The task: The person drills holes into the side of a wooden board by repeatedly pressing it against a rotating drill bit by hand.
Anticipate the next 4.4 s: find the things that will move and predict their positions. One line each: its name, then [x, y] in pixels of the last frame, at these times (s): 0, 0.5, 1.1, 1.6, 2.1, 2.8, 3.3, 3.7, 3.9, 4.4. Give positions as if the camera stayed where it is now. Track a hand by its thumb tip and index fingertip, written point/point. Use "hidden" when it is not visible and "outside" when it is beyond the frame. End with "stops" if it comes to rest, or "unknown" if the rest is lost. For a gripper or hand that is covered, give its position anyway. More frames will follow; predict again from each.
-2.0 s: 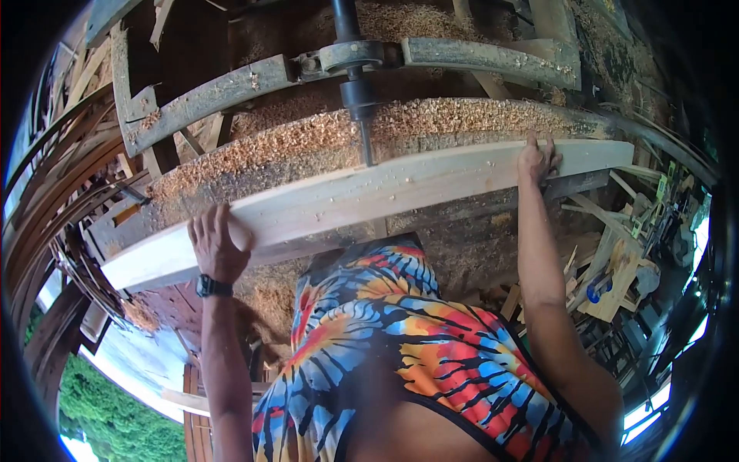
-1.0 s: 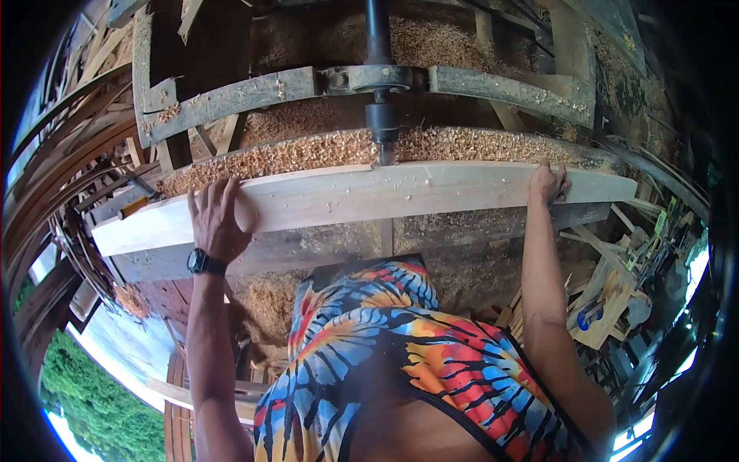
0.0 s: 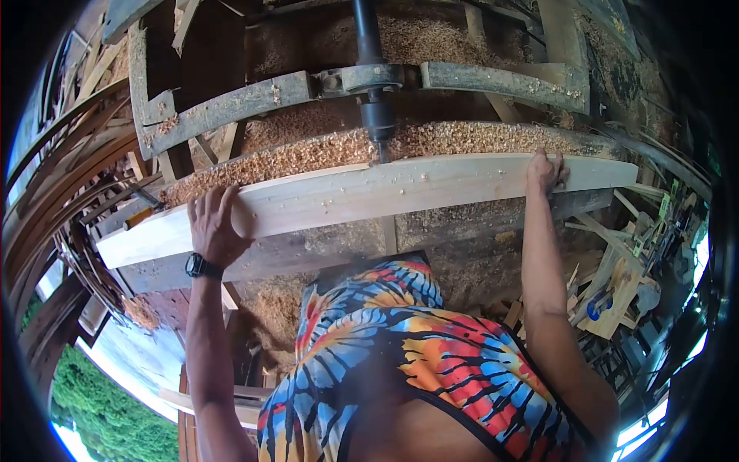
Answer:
long pale wooden board: [375, 191] [384, 200] [382, 191] [379, 193] [389, 222] [388, 200] [385, 190] [380, 205] [381, 208] [382, 196]
left hand: [248, 226]/[236, 186] [253, 232]/[238, 198] [255, 230]/[247, 186] [254, 232]/[245, 191] [270, 264]/[261, 227] [260, 240]/[253, 196] [258, 228]/[254, 181] [228, 227]/[191, 198] [141, 226]/[150, 234] [147, 229]/[139, 248]
right hand: [540, 147]/[558, 151] [537, 152]/[556, 155] [542, 145]/[559, 147] [543, 146]/[561, 147] [540, 163]/[556, 166] [544, 152]/[560, 154] [544, 147]/[562, 152] [555, 145]/[572, 177] [552, 146]/[570, 176] [551, 150]/[573, 181]

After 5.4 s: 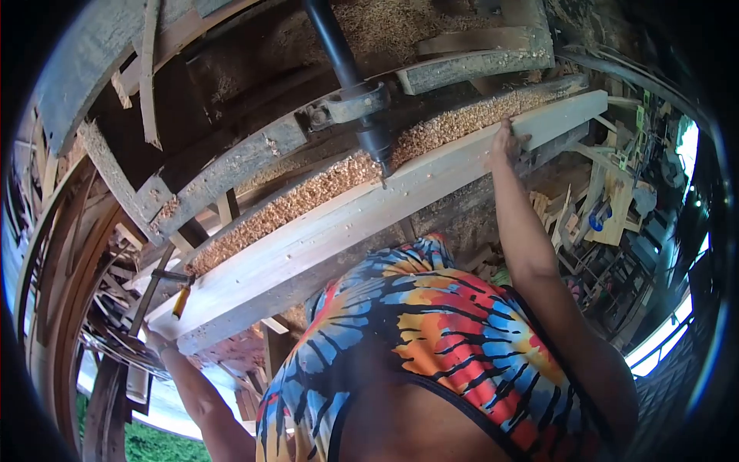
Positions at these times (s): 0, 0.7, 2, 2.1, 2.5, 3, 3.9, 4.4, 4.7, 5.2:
long pale wooden board: [381, 204] [376, 206] [381, 205] [379, 206] [380, 206] [375, 206] [376, 203] [376, 213] [392, 225] [398, 239]
left hand: [139, 315]/[151, 322] [139, 317]/[150, 325] [138, 322]/[147, 328] [137, 322]/[147, 329] [141, 320]/[155, 331] [144, 323]/[156, 334] [148, 322]/[159, 332] [155, 330]/[166, 332] [176, 340]/[184, 338] [206, 331]/[207, 331]
right hand: [506, 114]/[531, 139] [509, 113]/[536, 136] [501, 120]/[527, 137] [503, 118]/[524, 132] [510, 116]/[534, 134] [501, 117]/[527, 129] [512, 109]/[531, 128] [501, 112]/[524, 122] [507, 133]/[529, 145] [505, 155]/[527, 142]

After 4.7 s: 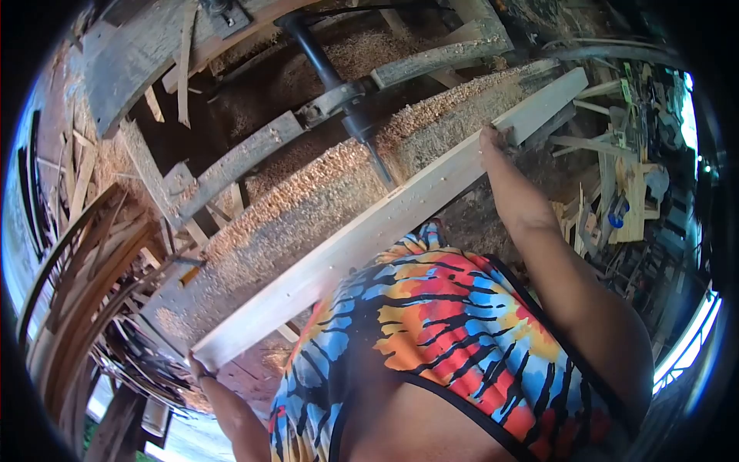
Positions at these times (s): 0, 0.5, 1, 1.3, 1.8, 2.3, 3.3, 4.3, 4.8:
long pale wooden board: [393, 215] [397, 221] [415, 201] [412, 200] [409, 195] [406, 197] [405, 195] [412, 183] [413, 179]
left hand: [187, 346]/[196, 349] [216, 332]/[219, 338] [246, 306]/[252, 306] [242, 299]/[242, 298] [236, 295]/[232, 297] [236, 303]/[225, 301] [233, 300]/[228, 301] [223, 298]/[213, 292] [225, 280]/[231, 290]
right hand: [490, 121]/[514, 129] [488, 135]/[506, 120] [476, 149]/[480, 127] [473, 146]/[477, 127] [471, 143]/[473, 126] [470, 143]/[472, 126] [471, 141]/[471, 124] [471, 133]/[475, 120] [469, 130]/[473, 118]

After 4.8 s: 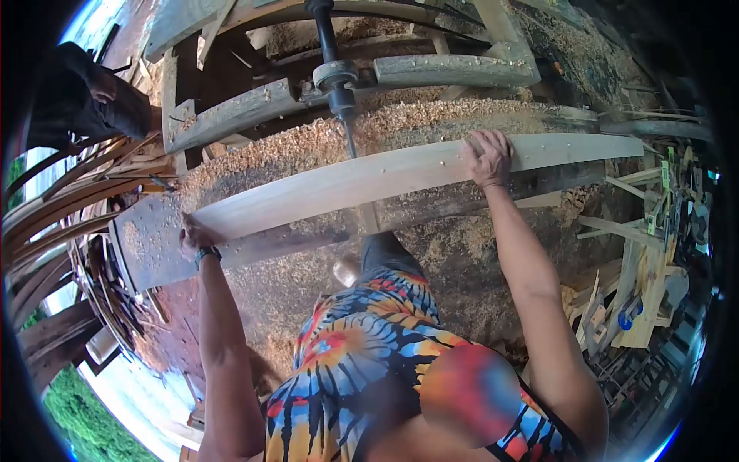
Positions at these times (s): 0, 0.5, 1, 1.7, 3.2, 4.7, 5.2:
long pale wooden board: [387, 176] [381, 171] [381, 166] [382, 158] [387, 194] [382, 197] [380, 193]
left hand: [183, 212]/[187, 230] [180, 209]/[190, 224] [175, 212]/[187, 219] [177, 210]/[186, 217] [181, 253]/[175, 242] [173, 251]/[171, 244] [177, 246]/[171, 238]
right hand: [465, 142]/[474, 132] [465, 138]/[473, 128] [468, 135]/[474, 123] [464, 128]/[470, 116] [459, 158]/[469, 147] [451, 156]/[463, 146] [452, 156]/[462, 145]

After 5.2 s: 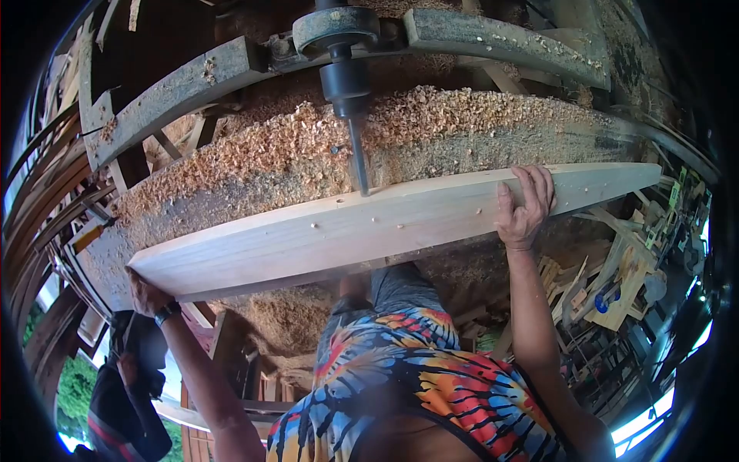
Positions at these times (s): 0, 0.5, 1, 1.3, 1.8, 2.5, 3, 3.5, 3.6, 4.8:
long pale wooden board: [394, 221] [394, 220] [392, 213] [391, 208] [386, 194] [380, 183] [380, 178] [381, 182] [382, 187] [388, 225]
left hand: [139, 274]/[130, 262] [136, 274]/[125, 264] [139, 262]/[127, 256] [124, 262]/[127, 248] [114, 257]/[119, 238] [108, 257]/[114, 233] [106, 235]/[114, 216] [123, 239]/[118, 230] [125, 244]/[120, 234] [145, 281]/[141, 270]
right hand: [501, 184]/[515, 167] [499, 182]/[514, 167] [502, 179]/[516, 160] [509, 182]/[524, 156] [514, 171]/[529, 146] [516, 158]/[528, 137] [515, 150]/[529, 133] [504, 162]/[526, 146] [505, 164]/[526, 148] [505, 186]/[522, 169]

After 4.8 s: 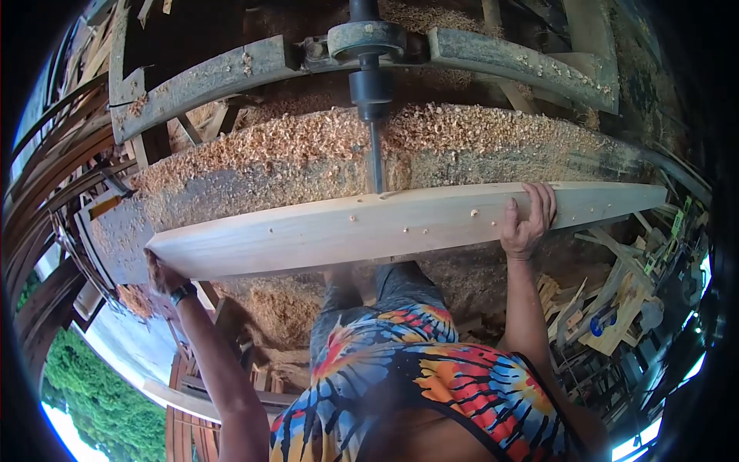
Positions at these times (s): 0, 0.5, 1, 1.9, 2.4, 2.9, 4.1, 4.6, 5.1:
long pale wooden board: [396, 224] [398, 224] [399, 221] [400, 218] [399, 211] [397, 198] [403, 202] [403, 223] [405, 221]
left hand: [152, 257]/[149, 246] [150, 260]/[147, 249] [146, 255]/[149, 246] [143, 251]/[152, 241] [144, 242]/[148, 228] [135, 231]/[142, 223] [138, 234]/[144, 225] [156, 258]/[156, 249] [157, 254]/[154, 252]
right hand: [508, 197]/[526, 183] [510, 193]/[525, 179] [511, 193]/[526, 177] [511, 189]/[527, 174] [514, 183]/[529, 170] [515, 173]/[531, 160] [515, 178]/[531, 165] [514, 193]/[529, 179] [516, 190]/[531, 175]

